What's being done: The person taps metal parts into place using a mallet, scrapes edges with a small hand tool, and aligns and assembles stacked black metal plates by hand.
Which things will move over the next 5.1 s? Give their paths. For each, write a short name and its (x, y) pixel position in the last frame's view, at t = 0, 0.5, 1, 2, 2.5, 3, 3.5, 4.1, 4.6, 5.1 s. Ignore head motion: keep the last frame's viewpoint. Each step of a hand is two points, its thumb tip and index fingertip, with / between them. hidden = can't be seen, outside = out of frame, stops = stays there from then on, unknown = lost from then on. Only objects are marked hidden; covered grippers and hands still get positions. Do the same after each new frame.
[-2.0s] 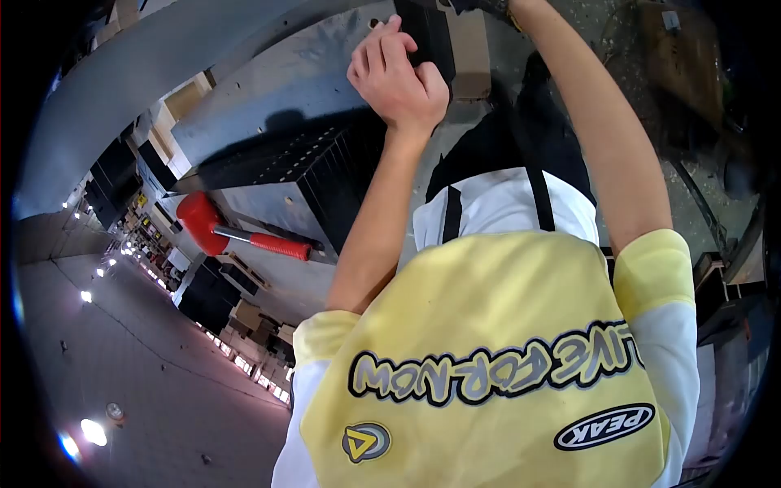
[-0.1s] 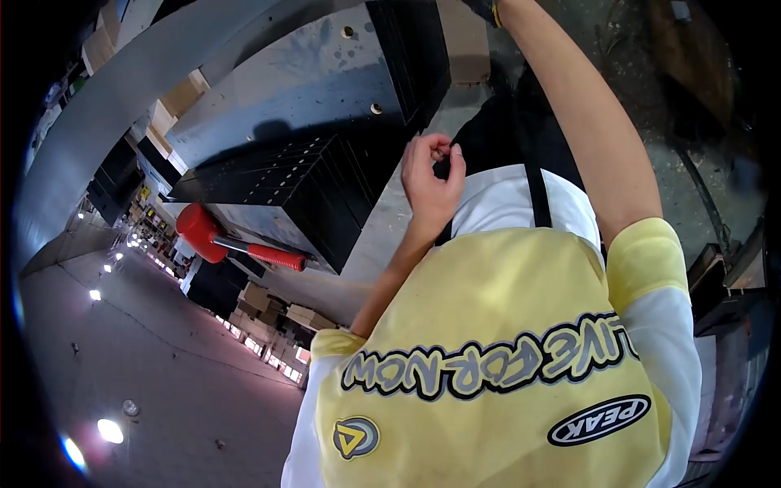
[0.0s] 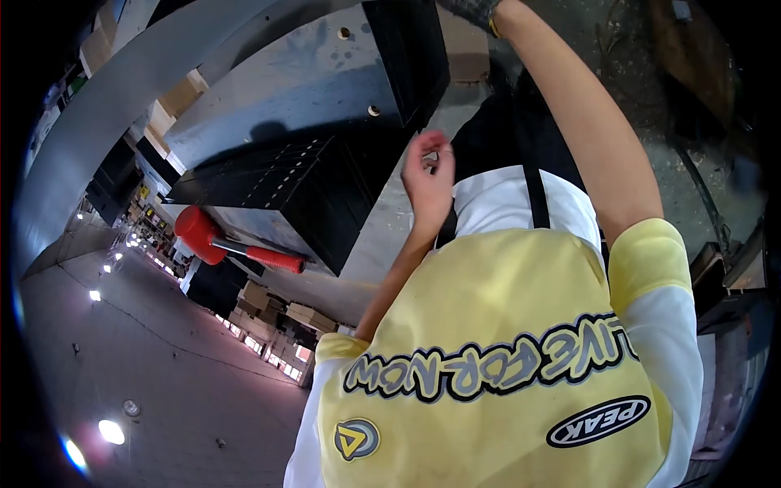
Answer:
left hand: (448, 147)/(438, 133) (417, 122)/(416, 114) (452, 144)/(455, 135) (372, 54)/(365, 60) (370, 54)/(366, 61) (372, 55)/(365, 63) (374, 57)/(365, 65) (374, 57)/(365, 65) (371, 54)/(363, 63) (364, 59)/(357, 68)

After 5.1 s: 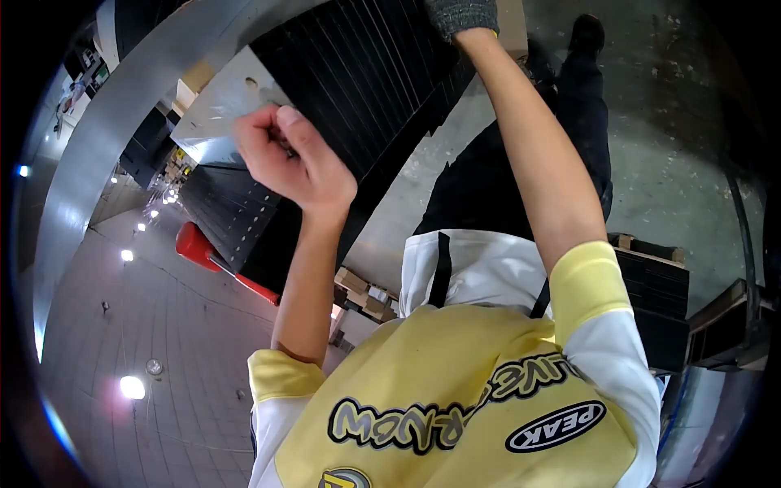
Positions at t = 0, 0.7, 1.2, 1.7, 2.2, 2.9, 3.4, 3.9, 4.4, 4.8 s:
small metal scraper blade: hidden hidden hidden hidden outside (581, 87) (577, 93) outside outside outside
left hand: (286, 109)/(286, 116) (272, 113)/(273, 120) (266, 129)/(261, 121) (261, 134)/(259, 125) (282, 120)/(265, 123) outside outside unknown
right hand: outside outside outside outside (528, 1)/(524, 2) (579, 75)/(569, 75) (578, 82)/(567, 81) outside outside outside

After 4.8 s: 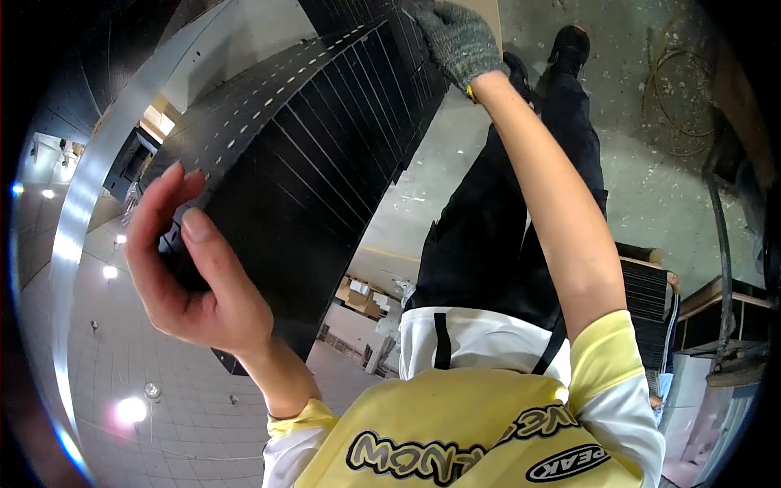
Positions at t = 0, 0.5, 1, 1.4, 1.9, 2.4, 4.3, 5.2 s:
small metal scraper blade: (410, 17) hidden hidden hidden hidden hidden hidden (148, 244)
left hand: (182, 210)/(166, 171) (182, 216)/(173, 177) (187, 236)/(175, 179) (188, 237)/(175, 181) (180, 233)/(171, 178) (187, 218)/(176, 173) (392, 332)/(382, 336) (395, 329)/(392, 326)
right hand: (410, 7)/(413, 9) (406, 15)/(412, 4) (416, 20)/(412, 2) (402, 26)/(384, 8) (408, 33)/(382, 9) (390, 32)/(362, 11) (308, 143)/(313, 107) (167, 258)/(151, 200)

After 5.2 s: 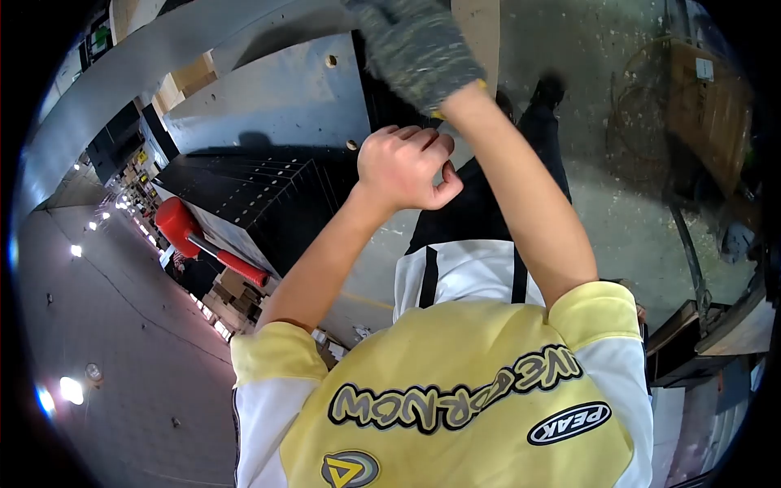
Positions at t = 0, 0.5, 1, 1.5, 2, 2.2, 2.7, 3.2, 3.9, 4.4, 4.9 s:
small metal scraper blade: (350, 6) (372, 15) (418, 21) hidden hidden hidden hidden (513, 92) (552, 101) (568, 124) (574, 132)
left hand: (440, 162)/(440, 152) (439, 161)/(435, 158) (438, 162)/(432, 159) (436, 163)/(432, 157) (434, 162)/(430, 153) (434, 160)/(430, 151) (433, 163)/(433, 147) (469, 141)/(466, 116) (443, 47)/(437, 26) (440, 49)/(437, 22) (432, 36)/(428, 22)
right hand: (381, 6)/outside (382, 20)/(383, 12) (420, 27)/(414, 17) (437, 23)/(431, 19) (426, 8)/(420, 6) (438, 27)/(435, 20) (453, 34)/(452, 30) (515, 90)/(520, 97) (553, 103)/(554, 104) (568, 129)/(570, 127) (571, 139)/(572, 134)

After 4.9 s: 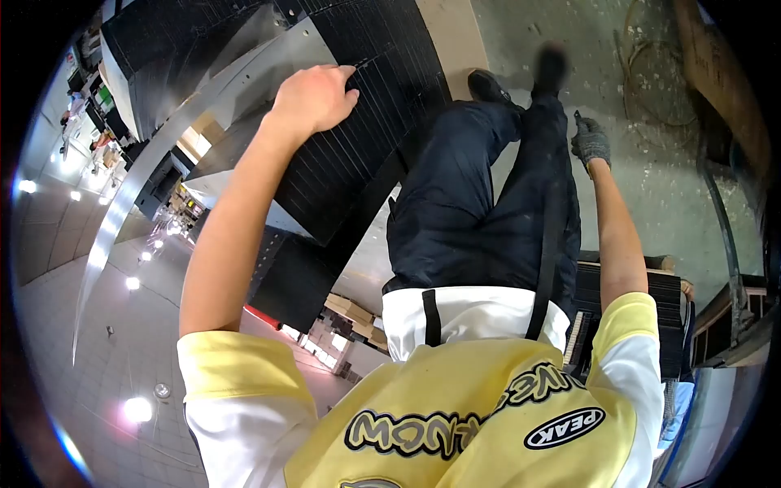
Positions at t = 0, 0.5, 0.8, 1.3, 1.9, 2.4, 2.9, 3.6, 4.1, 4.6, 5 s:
small metal scraper blade: (577, 117) (567, 111) (572, 119) (574, 122) (573, 121) (575, 131) (456, 64) (273, 116) (262, 127) (292, 89) (283, 108)
left hand: (352, 91)/(349, 70) (360, 88)/(354, 67) (369, 80)/(349, 72) (374, 76)/(355, 74) (376, 89)/(358, 83) (309, 126)/(302, 115) (284, 138)/(287, 122) (212, 166)/(206, 142) (207, 177)/(201, 161) (210, 186)/(205, 180) (299, 205)/(294, 220)
right hand: (574, 125)/(576, 119) (570, 120)/(572, 114) (571, 124)/(574, 122) (571, 137)/(577, 124) (569, 136)/(575, 121) (575, 134)/(579, 131) (463, 83)/(461, 61) (304, 125)/(295, 112) (288, 130)/(281, 115) (303, 94)/(303, 82) (306, 128)/(303, 111)

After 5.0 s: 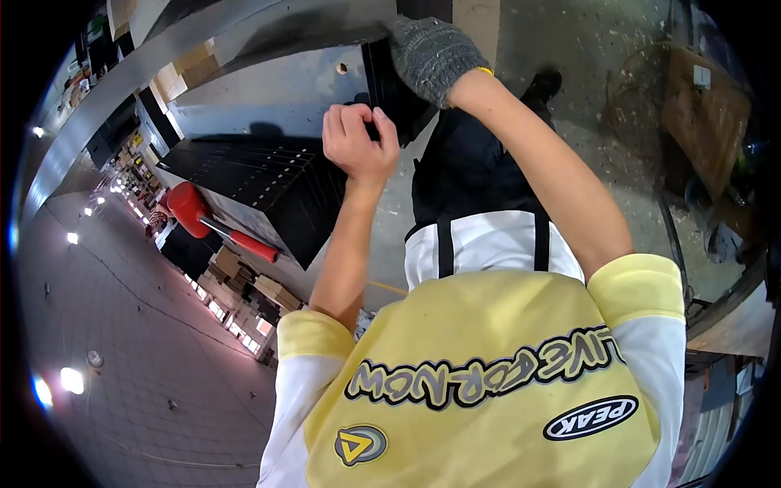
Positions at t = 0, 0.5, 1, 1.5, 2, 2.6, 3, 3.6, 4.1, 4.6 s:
small metal scraper blade: (384, 26) (398, 14) (335, 29) hidden hidden hidden hidden hidden (384, 16) (393, 15)
right hand: (402, 48)/(396, 36) (411, 20)/(407, 15) (382, 51)/(369, 36) (385, 39)/(386, 30) (364, 10)/(357, 18) (385, 40)/(378, 33) (397, 26)/(393, 28) (416, 18)/(412, 19) (399, 18)/(389, 20) (418, 29)/(403, 20)

